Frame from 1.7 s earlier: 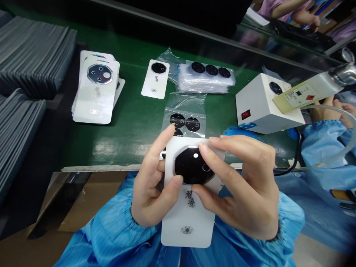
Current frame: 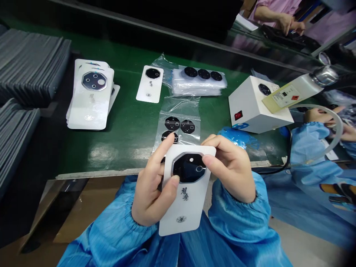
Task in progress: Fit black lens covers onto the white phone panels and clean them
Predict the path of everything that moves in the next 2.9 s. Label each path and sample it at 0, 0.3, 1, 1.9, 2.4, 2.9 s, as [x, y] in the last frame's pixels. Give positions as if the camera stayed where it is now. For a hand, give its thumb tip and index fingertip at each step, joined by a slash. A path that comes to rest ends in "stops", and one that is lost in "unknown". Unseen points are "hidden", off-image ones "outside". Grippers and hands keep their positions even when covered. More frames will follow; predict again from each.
white phone panel with black lens cover: [185, 190] [186, 191] [189, 183] [186, 183] [185, 186] [185, 181]
right hand: [201, 156]/[203, 158] [200, 157]/[208, 165] [207, 155]/[213, 163] [189, 175]/[186, 171] [188, 180]/[184, 176] [191, 169]/[186, 168]

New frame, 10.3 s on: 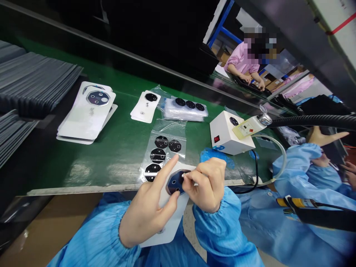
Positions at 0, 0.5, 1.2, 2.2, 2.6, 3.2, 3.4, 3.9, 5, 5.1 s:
white phone panel with black lens cover: [169, 206] [168, 206] [169, 209] [169, 213] [170, 214] [169, 215] [169, 215] [170, 209] [174, 203] [176, 203]
blue protective film: hidden hidden hidden [179, 189] [179, 191] [178, 193] [179, 194] [180, 186] [214, 162] hidden
left hand: [174, 189]/[177, 155] [173, 190]/[177, 155] [174, 192]/[183, 175] [172, 196]/[179, 171] [170, 199]/[177, 177] [170, 201]/[177, 179] [171, 201]/[181, 183] [171, 192]/[174, 162] [175, 188]/[170, 153] [176, 189]/[173, 154]
right hand: [186, 173]/[186, 177] [185, 176]/[186, 177] [188, 177]/[189, 179] [185, 174]/[181, 173] [191, 177]/[191, 176] [188, 185]/[189, 190] [190, 188]/[189, 194] [183, 193]/[185, 196] [211, 160]/[209, 157] [206, 165]/[204, 162]

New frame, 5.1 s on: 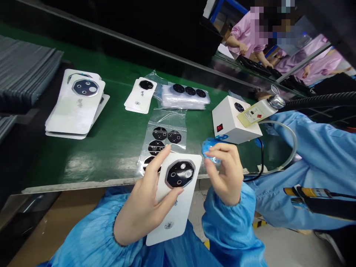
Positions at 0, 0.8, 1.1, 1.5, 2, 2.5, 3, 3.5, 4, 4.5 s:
white phone panel with black lens cover: [175, 199] [169, 197] [170, 197] [172, 204] [172, 200] [172, 198] [174, 204] [174, 203] [173, 207] [163, 200]
left hand: [175, 184]/[169, 146] [174, 187]/[168, 152] [175, 186]/[171, 151] [176, 189]/[172, 152] [176, 185]/[171, 152] [176, 188]/[174, 155] [178, 190]/[173, 154] [177, 189]/[172, 155] [177, 194]/[176, 160] [164, 189]/[157, 151]
right hand: [208, 157]/[206, 154] [188, 165]/[187, 166] [188, 163]/[187, 168] [188, 164]/[189, 170] [189, 169]/[188, 165] [188, 166]/[187, 169] [188, 167]/[188, 170] [198, 157]/[197, 159] [182, 164]/[185, 175] [171, 156]/[176, 167]

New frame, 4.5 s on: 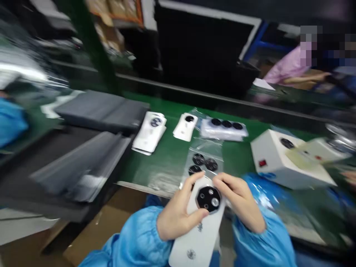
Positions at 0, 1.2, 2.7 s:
white phone panel with black lens cover: [200, 224] [168, 175] [168, 175]
stack of gray panels: [83, 165] [88, 167] [75, 164]
left hand: [205, 211]/[200, 174] [50, 179]/[36, 154] [65, 191]/[34, 167]
right hand: [214, 181]/[216, 193] [132, 245]/[127, 216] [91, 123]/[94, 121]

